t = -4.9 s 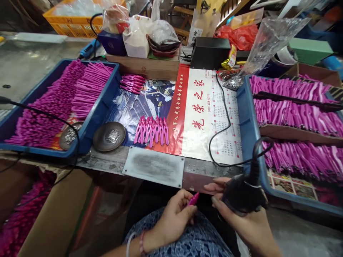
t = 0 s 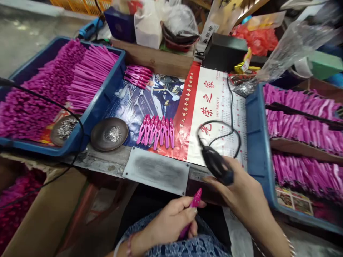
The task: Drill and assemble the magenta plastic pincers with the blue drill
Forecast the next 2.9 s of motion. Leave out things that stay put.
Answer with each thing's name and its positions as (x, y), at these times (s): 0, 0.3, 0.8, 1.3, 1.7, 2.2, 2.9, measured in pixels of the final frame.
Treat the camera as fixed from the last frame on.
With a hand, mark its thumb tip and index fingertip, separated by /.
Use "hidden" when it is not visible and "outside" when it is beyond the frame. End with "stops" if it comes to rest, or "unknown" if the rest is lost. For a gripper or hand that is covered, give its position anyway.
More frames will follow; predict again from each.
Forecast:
magenta plastic pincers: (192, 210) (190, 194) (191, 199) (186, 205) (185, 209) (182, 204) (174, 199)
blue corded drill: (219, 167) (202, 163) (214, 167) stops
left hand: (200, 207)/(205, 207) (198, 192)/(196, 194) (193, 195)/(188, 213) (189, 199)/(180, 218) (187, 202)/(177, 219) (183, 196)/(176, 212) (175, 195)/(183, 194)
right hand: (203, 174)/(216, 160) (197, 169)/(205, 156) (183, 209)/(189, 222) (178, 218)/(184, 228) (179, 225)/(188, 232) (177, 213)/(182, 226) (175, 206)/(177, 222)

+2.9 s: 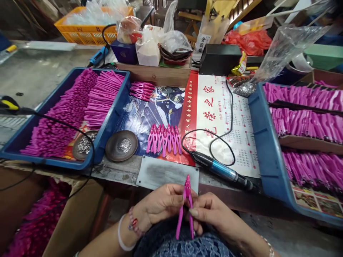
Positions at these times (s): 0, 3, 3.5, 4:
magenta plastic pincers: (186, 203) (208, 207) (209, 207) (209, 209)
blue corded drill: (222, 170) hidden hidden (250, 200)
left hand: (187, 199)/(195, 198) (216, 203)/(214, 223) (216, 205)/(214, 223) (207, 217)/(213, 205)

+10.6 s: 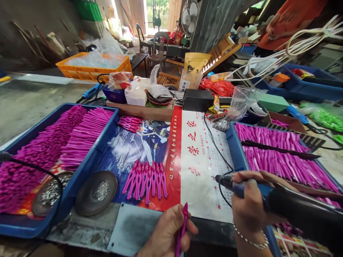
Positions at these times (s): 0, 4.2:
magenta plastic pincers: (182, 228) outside
blue corded drill: (276, 198) outside
left hand: (181, 209)/(186, 219) outside
right hand: (247, 174)/(253, 172) outside

